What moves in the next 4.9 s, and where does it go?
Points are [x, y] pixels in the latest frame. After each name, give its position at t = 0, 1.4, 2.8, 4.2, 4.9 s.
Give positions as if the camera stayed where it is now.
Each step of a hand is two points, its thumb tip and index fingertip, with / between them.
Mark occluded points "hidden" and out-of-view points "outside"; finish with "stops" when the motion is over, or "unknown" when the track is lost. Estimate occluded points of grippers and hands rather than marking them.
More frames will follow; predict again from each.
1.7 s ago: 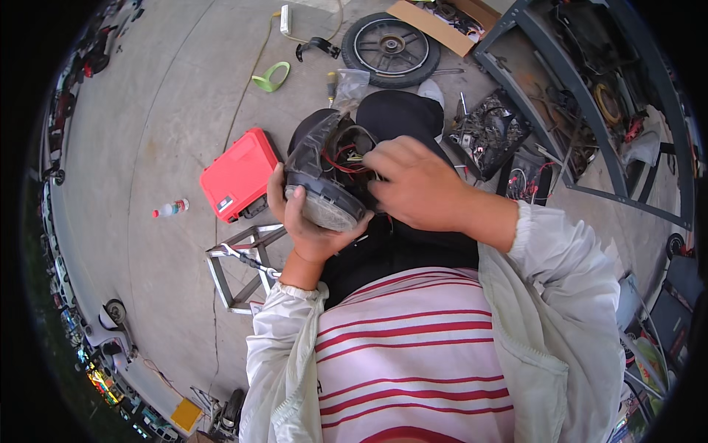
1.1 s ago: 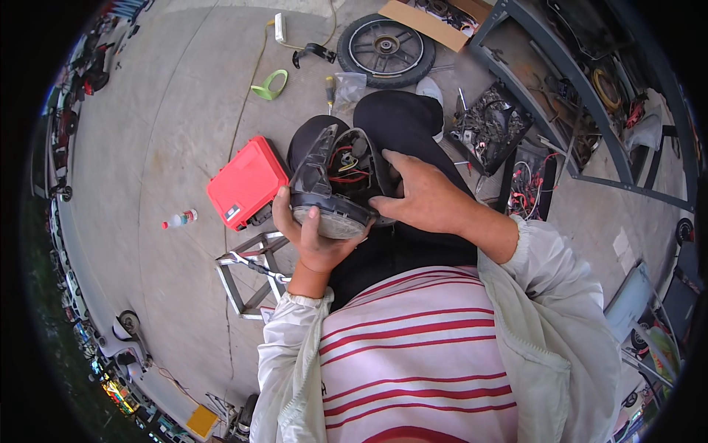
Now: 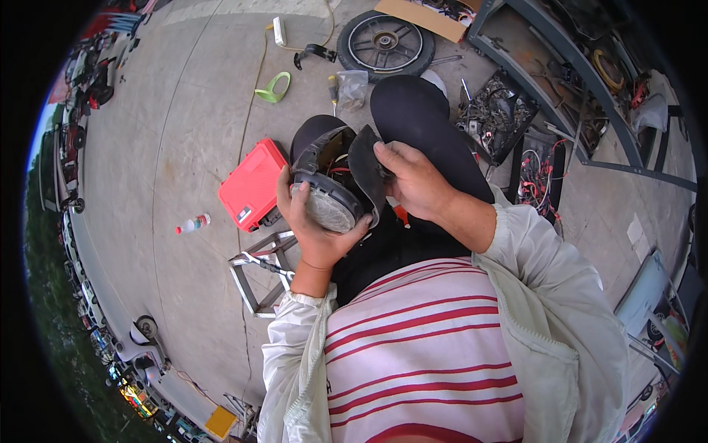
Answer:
black scooter headlight assembly: [336, 183] [350, 179] [358, 179] [336, 114] [339, 132]
left hand: [369, 216]/[302, 181] [388, 220]/[335, 185] [339, 219]/[360, 229] [271, 144]/[320, 94] [323, 176]/[319, 111]
right hand: [380, 143]/[365, 156] [381, 129]/[365, 140] [376, 131]/[364, 144] [411, 126]/[414, 119] [352, 179]/[337, 84]

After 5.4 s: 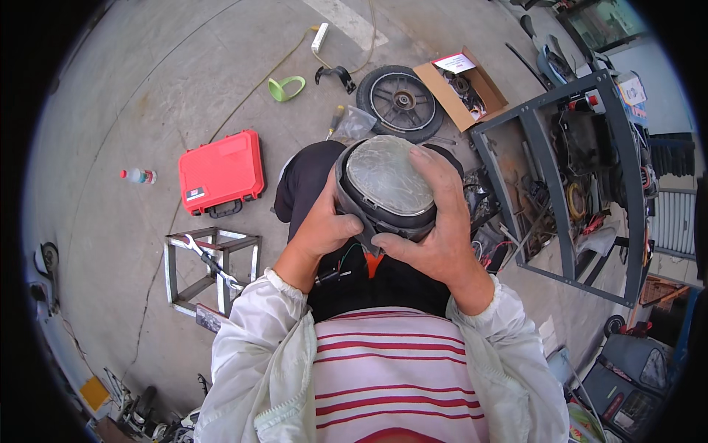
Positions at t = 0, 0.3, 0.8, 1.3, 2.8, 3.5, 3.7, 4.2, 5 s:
black scooter headlight assembly: [387, 189] [392, 189] [383, 188] [378, 189] [373, 190] [368, 205] [372, 209] [376, 219] [363, 235]
left hand: [358, 225]/[366, 153] [335, 209]/[361, 156] [353, 215]/[357, 150] [356, 231]/[365, 154] [344, 202]/[356, 151] [344, 225]/[346, 160] [354, 228]/[342, 165] [366, 240]/[351, 170] [328, 187]/[362, 192]
right hand: [377, 238]/[415, 153] [388, 234]/[429, 152] [373, 241]/[424, 156] unknown

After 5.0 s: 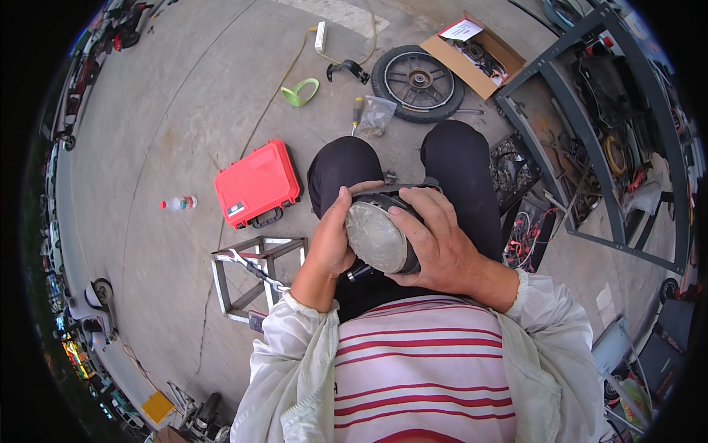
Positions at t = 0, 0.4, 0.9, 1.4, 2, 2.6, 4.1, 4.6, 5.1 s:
black scooter headlight assembly: [384, 227] [382, 229] [380, 232] [376, 239] [356, 248] [378, 201] [383, 208] [348, 222] [352, 239]
left hand: [342, 184]/[380, 183] [339, 190]/[375, 185] [335, 193]/[374, 187] [352, 232]/[376, 195] [270, 258]/[323, 200] [300, 201]/[332, 162] [353, 224]/[366, 156] [294, 225]/[332, 162] [295, 231]/[334, 177]
right hand: [395, 266]/[393, 212] [399, 267]/[388, 213] [399, 271]/[385, 217] [395, 279]/[383, 219] [404, 255]/[403, 184] [413, 203]/[411, 195] [368, 143]/[379, 171] [384, 165]/[378, 147] [367, 209]/[367, 201]

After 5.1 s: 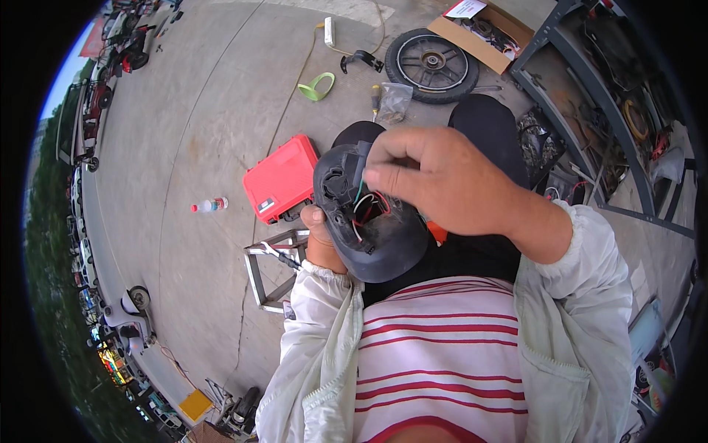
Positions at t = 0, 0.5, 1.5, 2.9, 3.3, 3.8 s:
black scooter headlight assembly: [368, 215] [372, 221] [363, 203] [359, 206] [355, 205] [367, 210]
left hand: [315, 213]/[350, 159] [316, 197]/[395, 164] [305, 190]/[356, 141] [301, 181]/[367, 161] [307, 188]/[358, 152] [308, 193]/[362, 158]
right hand: [374, 180]/[376, 174] [360, 142]/[369, 127] [371, 150]/[376, 136] [353, 144]/[346, 140] [381, 157]/[360, 134] [353, 187]/[357, 178]

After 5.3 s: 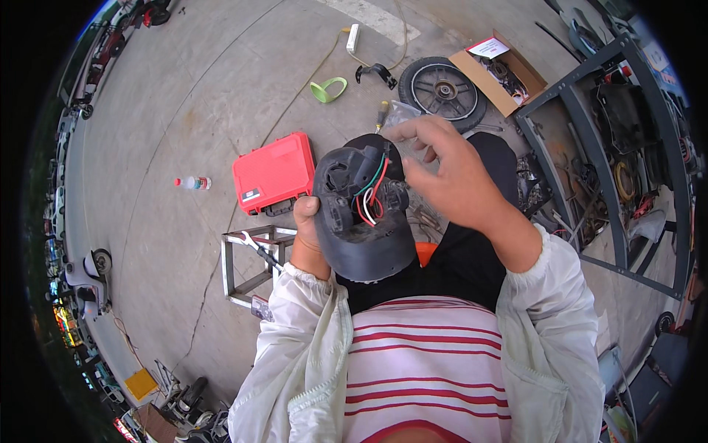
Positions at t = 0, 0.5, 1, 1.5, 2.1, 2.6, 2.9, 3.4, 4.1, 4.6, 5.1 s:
black scooter headlight assembly: [363, 214] [377, 177] [389, 181] [398, 193] [413, 188] [418, 184] [417, 130] [424, 127] [424, 137] [430, 144] [438, 147]
left hand: [311, 200]/[351, 157] [376, 216]/[375, 134] [388, 216]/[383, 140] [400, 224]/[390, 152] [415, 213]/[403, 150] [420, 207]/[401, 124] [354, 145]/[347, 135] [418, 143]/[420, 130] [429, 156]/[398, 127] [439, 182]/[387, 126] [445, 192]/[389, 122]
right hand: [408, 164]/[392, 135] [403, 184]/[399, 181] [386, 203]/[393, 187] [400, 212]/[404, 194] [423, 203]/[416, 197] [425, 182]/[420, 184] [454, 153]/[443, 147] [440, 175]/[430, 158] [470, 178]/[449, 177] [455, 159]/[467, 117] [433, 178]/[467, 108]

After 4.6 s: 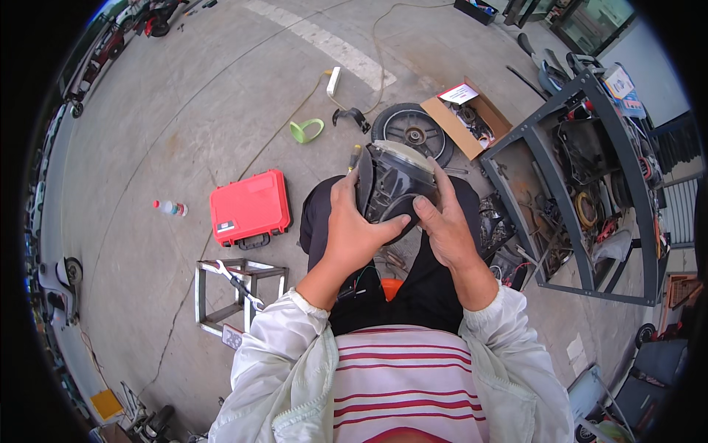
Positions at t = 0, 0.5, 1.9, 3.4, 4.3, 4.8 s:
black scooter headlight assembly: [394, 186] [400, 189] [396, 218] [383, 205] [367, 217] [373, 218]
left hand: [401, 220]/[357, 170] [406, 228]/[359, 166] [395, 226]/[378, 184] [341, 202]/[361, 179] [343, 202]/[359, 181] [354, 194]/[355, 181]
right hand: [414, 199]/[429, 162] [395, 216]/[428, 154] [418, 189]/[412, 175] [381, 223]/[421, 159] [357, 241]/[404, 179] [375, 221]/[400, 174]

